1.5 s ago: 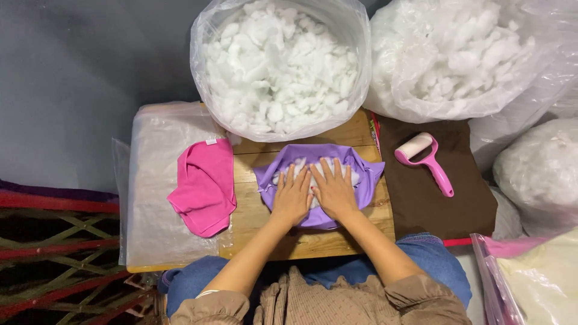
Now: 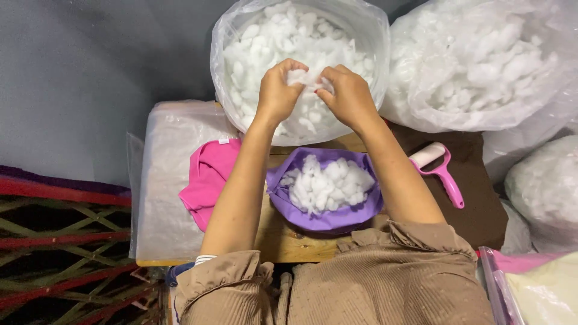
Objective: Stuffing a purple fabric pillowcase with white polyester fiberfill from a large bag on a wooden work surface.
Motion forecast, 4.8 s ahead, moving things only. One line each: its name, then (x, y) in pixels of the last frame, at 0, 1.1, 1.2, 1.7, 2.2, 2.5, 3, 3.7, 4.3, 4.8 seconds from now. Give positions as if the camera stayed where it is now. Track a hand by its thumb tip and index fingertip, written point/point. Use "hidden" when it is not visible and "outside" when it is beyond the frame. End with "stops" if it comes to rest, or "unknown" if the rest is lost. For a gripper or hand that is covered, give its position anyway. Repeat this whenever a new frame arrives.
handful of white fiberfill: (308, 79) (338, 75) (348, 104) (333, 182) hidden hidden hidden hidden hidden hidden
left hand: (302, 87)/(307, 71) (316, 80)/(320, 81) (322, 100)/(325, 105) (317, 199)/(321, 173) (308, 191)/(308, 180) (310, 202)/(316, 178) (323, 199)/(320, 175) (323, 200)/(326, 191) (318, 200)/(315, 173) (313, 203)/(314, 174)
right hand: (320, 94)/(321, 84) (351, 93)/(350, 89) (359, 116)/(367, 117) (346, 208)/(340, 166) (357, 188)/(347, 173) (344, 206)/(334, 172) (327, 205)/(322, 180) (372, 188)/(370, 182) (328, 188)/(326, 167) (321, 202)/(317, 174)

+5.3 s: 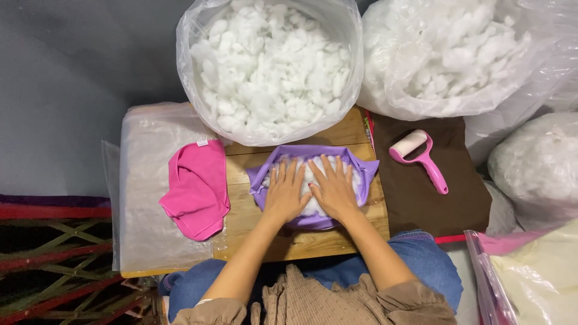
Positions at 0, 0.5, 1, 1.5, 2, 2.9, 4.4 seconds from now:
left hand: (310, 195)/(303, 168) (320, 204)/(317, 171) (318, 206)/(307, 173) (262, 132)/(255, 104) (269, 105)/(269, 98) (313, 205)/(312, 177) (301, 223)/(299, 193)
right hand: (312, 186)/(309, 162) (339, 185)/(339, 159) (314, 191)/(318, 166) (285, 134)/(279, 106) (284, 101)/(283, 93) (323, 193)/(321, 169) (312, 185)/(305, 166)

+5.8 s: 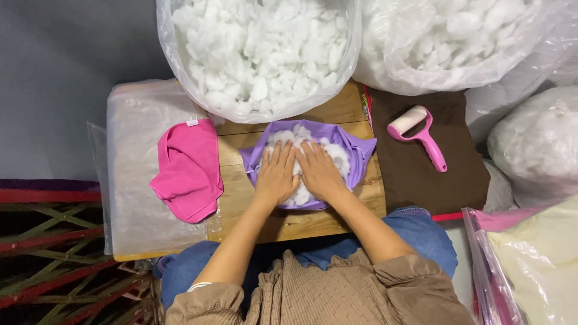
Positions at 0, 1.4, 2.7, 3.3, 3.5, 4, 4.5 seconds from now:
purple fabric pillowcase: (306, 164) (306, 164) (306, 164) (312, 161) (317, 157) (312, 157) (313, 161)
left hand: (298, 178)/(294, 150) (297, 180)/(296, 156) (290, 189)/(287, 152) (263, 163)/(259, 168) (249, 158)/(245, 164) (259, 161)/(242, 147) (264, 150)/(261, 142)
right hand: (304, 172)/(296, 149) (316, 154)/(314, 135) (311, 185)/(299, 148) (367, 146)/(369, 154) (391, 139)/(393, 149) (370, 136)/(380, 121) (363, 124)/(366, 127)

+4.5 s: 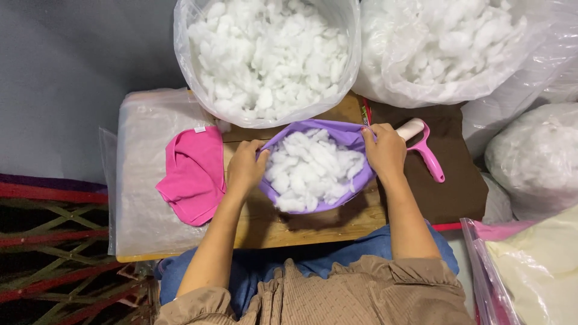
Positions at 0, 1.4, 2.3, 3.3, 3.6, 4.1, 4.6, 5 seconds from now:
handful of white fiberfill: hidden hidden hidden hidden hidden (287, 64) (304, 129) hidden
left hand: (268, 153)/(265, 146) (300, 174)/(300, 166) (308, 173)/(304, 149) (300, 146)/(292, 116) (271, 74)/(264, 44) (275, 64)/(272, 61) (295, 151)/(293, 136) (306, 171)/(298, 145)
right hand: (364, 131)/(366, 134) (337, 169)/(338, 167) (319, 158)/(326, 133) (319, 146)/(321, 120) (296, 79)/(294, 57) (307, 67)/(300, 68) (325, 145)/(320, 135) (319, 160)/(322, 136)

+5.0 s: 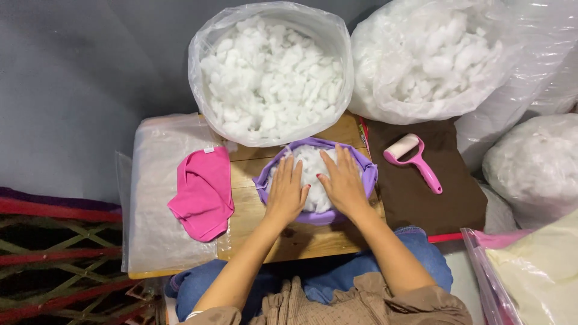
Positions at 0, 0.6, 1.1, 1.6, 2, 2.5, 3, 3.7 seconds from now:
left hand: (308, 187)/(300, 162) (311, 186)/(305, 163) (305, 195)/(300, 174) (312, 216)/(305, 176) (323, 195)/(308, 161) (304, 194)/(302, 173) (310, 197)/(307, 173) (271, 121)/(268, 96)
right hand: (320, 176)/(322, 153) (314, 179)/(310, 156) (309, 188)/(309, 169) (319, 204)/(323, 171) (325, 194)/(319, 164) (320, 179)/(320, 166) (315, 187)/(316, 165) (289, 118)/(285, 97)

